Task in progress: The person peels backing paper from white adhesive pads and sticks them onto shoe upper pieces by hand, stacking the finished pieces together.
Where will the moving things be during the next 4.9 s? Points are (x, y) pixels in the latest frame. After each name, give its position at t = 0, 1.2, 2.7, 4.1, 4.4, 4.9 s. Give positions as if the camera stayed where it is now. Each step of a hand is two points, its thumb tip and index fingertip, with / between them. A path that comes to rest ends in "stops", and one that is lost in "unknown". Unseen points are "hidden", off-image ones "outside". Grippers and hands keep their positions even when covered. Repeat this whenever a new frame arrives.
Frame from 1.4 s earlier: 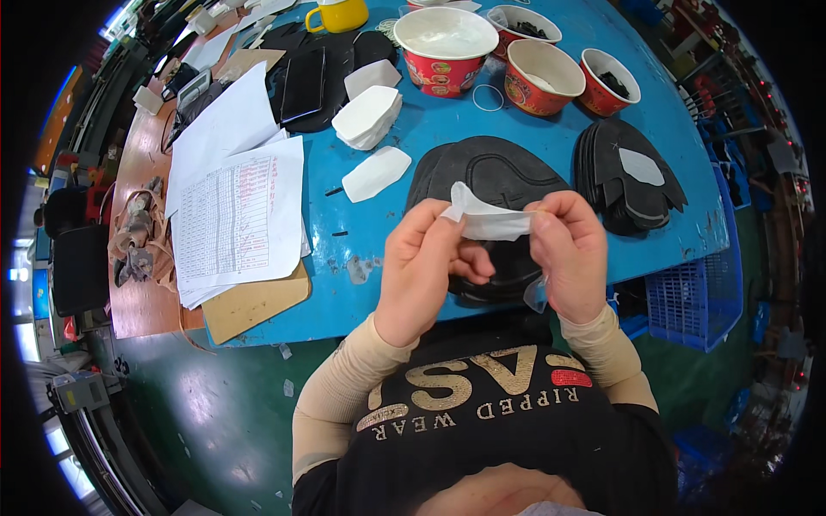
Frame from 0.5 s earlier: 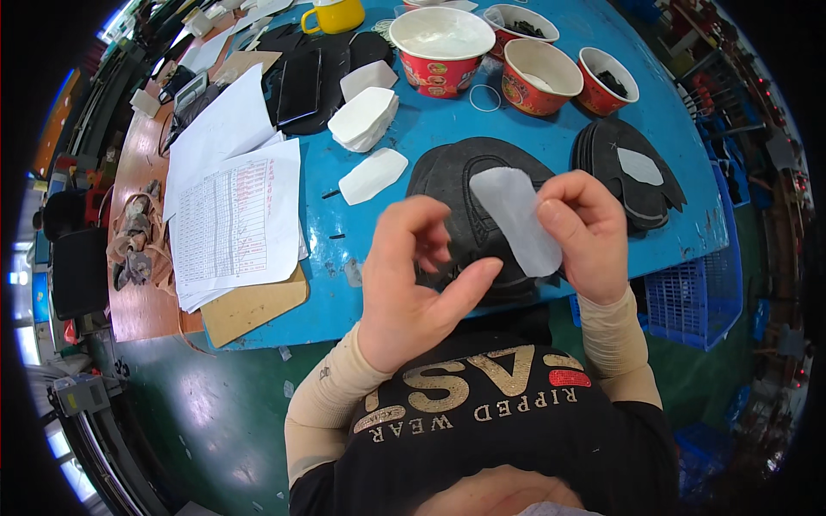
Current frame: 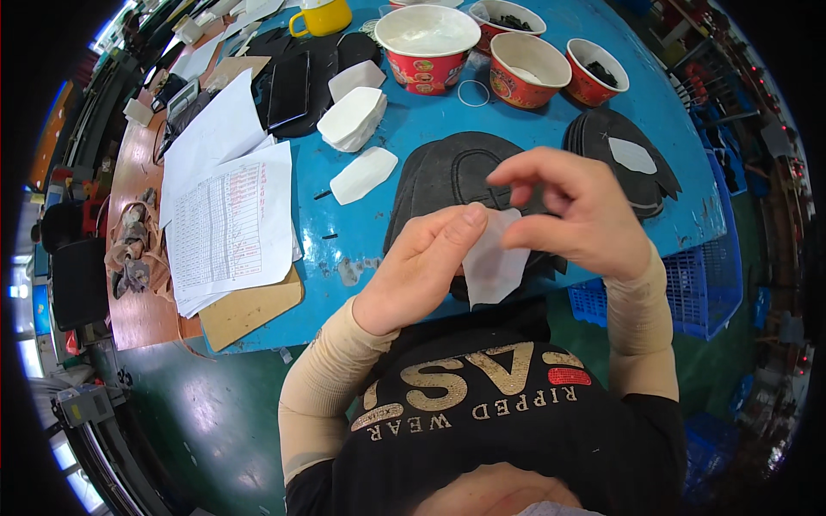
white adhesive pad: (494, 258) (514, 200) (494, 210) (648, 163) stops
black shoe upper piece: (475, 178) (475, 178) (500, 192) (642, 161) stops
white adhesive pad: (363, 175) (363, 175) (363, 175) (381, 160) hidden hidden
left hand: (473, 202)/(508, 220) (495, 260)/(505, 185) (452, 293)/(405, 215) (376, 190)/(371, 166) (360, 171)/(354, 164) (484, 143)/(483, 126)
right hand: (516, 215)/(518, 180) (547, 204)/(538, 178) (566, 211)/(580, 207) (459, 22)/(439, 6) (555, 188)/(559, 178) (594, 247)/(595, 243)

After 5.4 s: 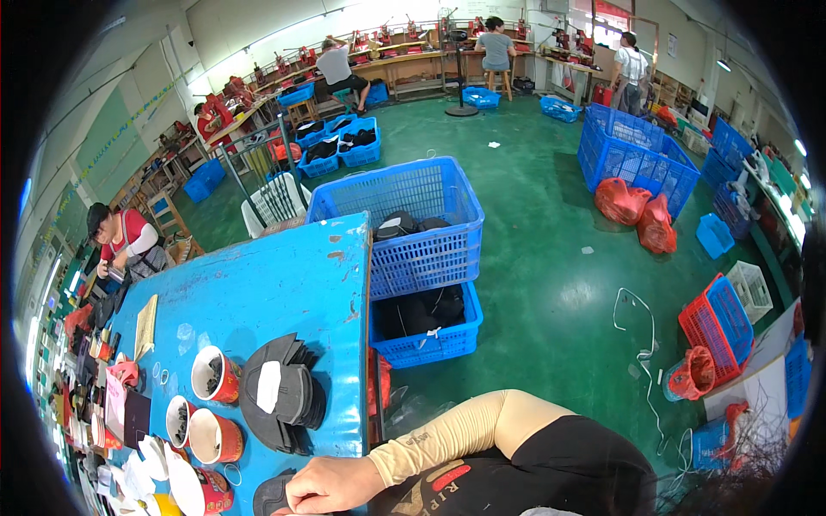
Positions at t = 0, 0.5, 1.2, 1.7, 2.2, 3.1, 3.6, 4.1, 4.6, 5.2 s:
white adhesive pad: hidden (304, 497) (303, 490) (300, 489) (267, 503) outside outside outside outside outside
left hand: outside/(282, 513) (299, 505)/(295, 495) (318, 504)/(316, 499) (310, 500)/(301, 495) outside/(279, 510) outside outside outside outside outside
right hand: (303, 515)/(300, 506) (294, 488)/(296, 482) (304, 480)/(308, 476) (300, 478)/(304, 474) outside/(286, 513) outside outside outside outside outside

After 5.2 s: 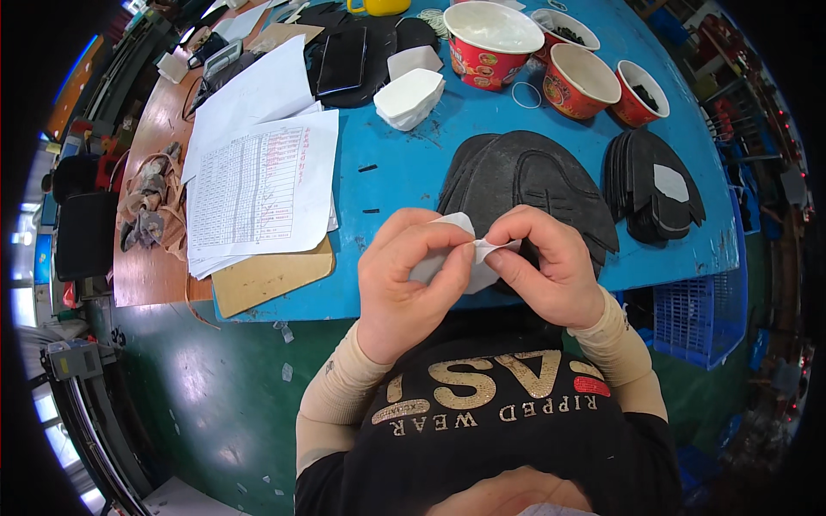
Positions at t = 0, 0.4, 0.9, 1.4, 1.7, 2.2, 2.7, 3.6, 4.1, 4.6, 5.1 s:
white adhesive pad: (485, 262) (491, 289) (504, 290) (498, 292) (496, 292) (493, 291) (444, 239) (554, 187) (548, 198) (557, 205) (549, 204)
white backing paper strip: hidden hidden hidden hidden hidden hidden (564, 309) (600, 262) (587, 267) hidden hidden
left hand: (462, 252)/(463, 237) (475, 267)/(474, 247) (474, 273)/(486, 256) (468, 277)/(471, 259) (475, 284)/(482, 266) (484, 268)/(484, 265) (397, 216)/(406, 219) (423, 205)/(445, 179) (475, 225)/(506, 186) (514, 247)/(547, 216) (477, 249)/(517, 213)
right hand: (493, 258)/(491, 241) (506, 264)/(500, 244) (513, 275)/(505, 260) (515, 275)/(507, 258) (512, 279)/(506, 262) (510, 285)/(507, 267) (613, 312)/(630, 300) (582, 174)/(573, 175) (562, 188)/(556, 187) (607, 194)/(607, 169) (592, 253)/(582, 209)

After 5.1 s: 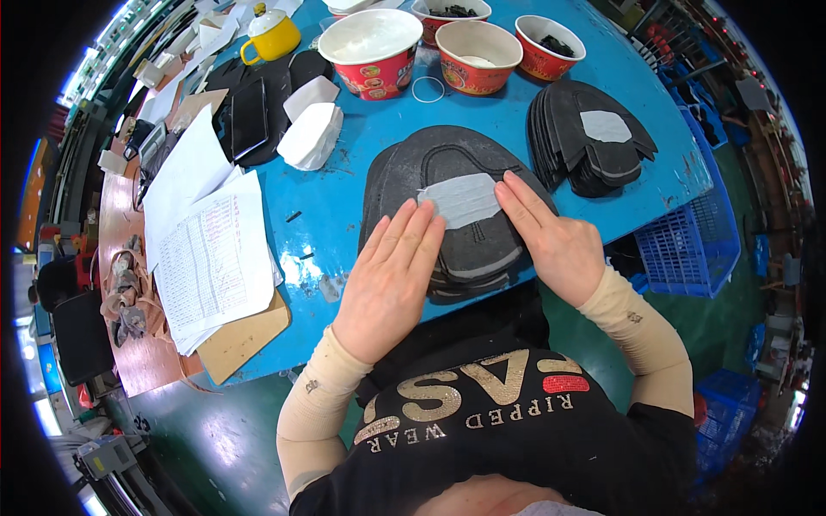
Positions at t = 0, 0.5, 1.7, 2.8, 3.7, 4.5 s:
white adhesive pad: (461, 200) (456, 196) (605, 128) stops
black shoe upper piece: (458, 195) (453, 199) (599, 124) stops
white adhesive pad: hidden hidden (421, 288) (423, 266) (442, 236) (498, 181)
white backing paper strip: hidden hidden hidden (497, 306) (503, 317) (522, 265)
left hand: (410, 265)/(437, 218) (390, 250)/(411, 201) (420, 250)/(394, 237) (404, 268)/(382, 240) (418, 250)/(419, 235) (319, 251)/(319, 247)
right hand: (537, 228)/(510, 188) (509, 196)/(494, 168) (627, 106)/(635, 95) (445, 254)/(445, 249) (452, 243)/(441, 243) (507, 179)/(511, 173)

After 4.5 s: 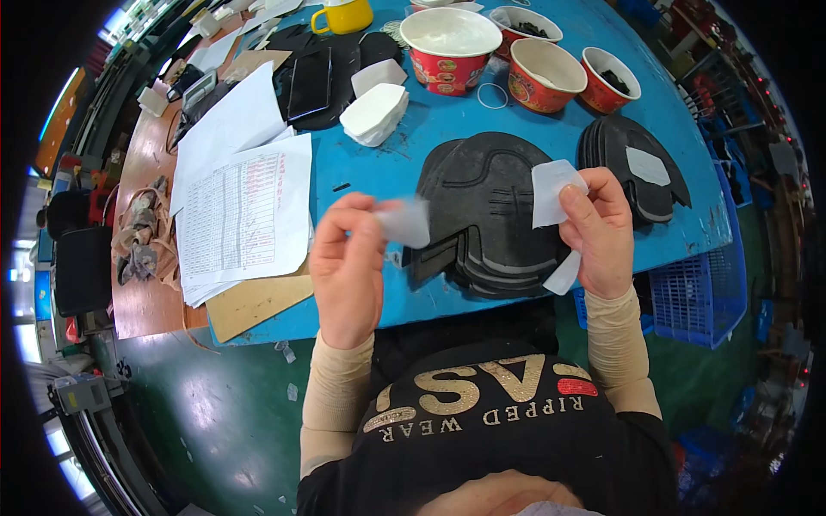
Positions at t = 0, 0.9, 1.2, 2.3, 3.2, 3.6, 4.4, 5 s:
white adhesive pad: (555, 192) (512, 250) (513, 269) (516, 258) (513, 199) (508, 202) (508, 200) (651, 169)
black shoe upper piece: (497, 200) (497, 200) (497, 200) (497, 200) (497, 200) (497, 200) (501, 189) (646, 164)
white adhesive pad: (404, 223) (456, 317) (463, 330) (458, 344) (458, 206) (430, 233) (457, 242) (481, 250)
white backing paper strip: (563, 273) (566, 299) (564, 312) (562, 316) hidden hidden hidden hidden
left hand: (372, 221)/(374, 217) (479, 258)/(476, 257) (482, 279)/(493, 264) (473, 280)/(473, 287) (481, 226)/(494, 203) (453, 246)/(478, 212) (487, 229)/(506, 195) (447, 220)/(468, 186)
right hand: (565, 192)/(568, 187) (551, 239)/(547, 230) (520, 225)/(500, 225) (553, 248)/(553, 243) (559, 218)/(548, 185) (566, 245)/(545, 209) (567, 216)/(576, 211) (686, 175)/(689, 170)

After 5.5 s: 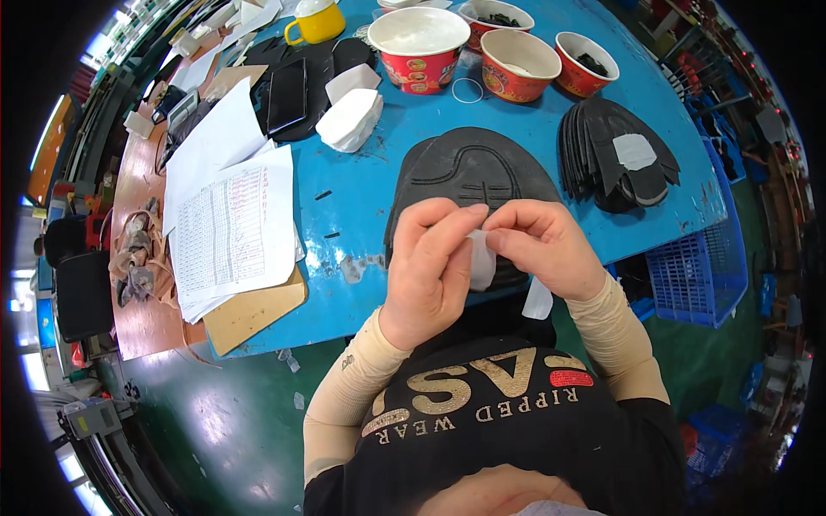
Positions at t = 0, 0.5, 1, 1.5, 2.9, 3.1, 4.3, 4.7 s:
white adhesive pad: (480, 259) (469, 242) (475, 231) (483, 244) (477, 195) stops
white backing paper strip: (538, 299) (495, 303) (513, 305) (509, 295) (546, 250) (542, 256) hidden hidden
left hand: (458, 238)/(472, 204) (481, 262)/(462, 231) (472, 254)/(468, 223) (468, 240)/(477, 223) (344, 228)/(344, 211) (383, 250)/(402, 224) (421, 248)/(457, 212) (398, 257)/(418, 214)
right hand: (492, 240)/(480, 238) (472, 232)/(469, 229) (487, 232)/(473, 231) (488, 234)/(484, 231) (513, 178)/(518, 179) (508, 182)/(516, 183) (522, 220)/(504, 188) (539, 215)/(556, 195)

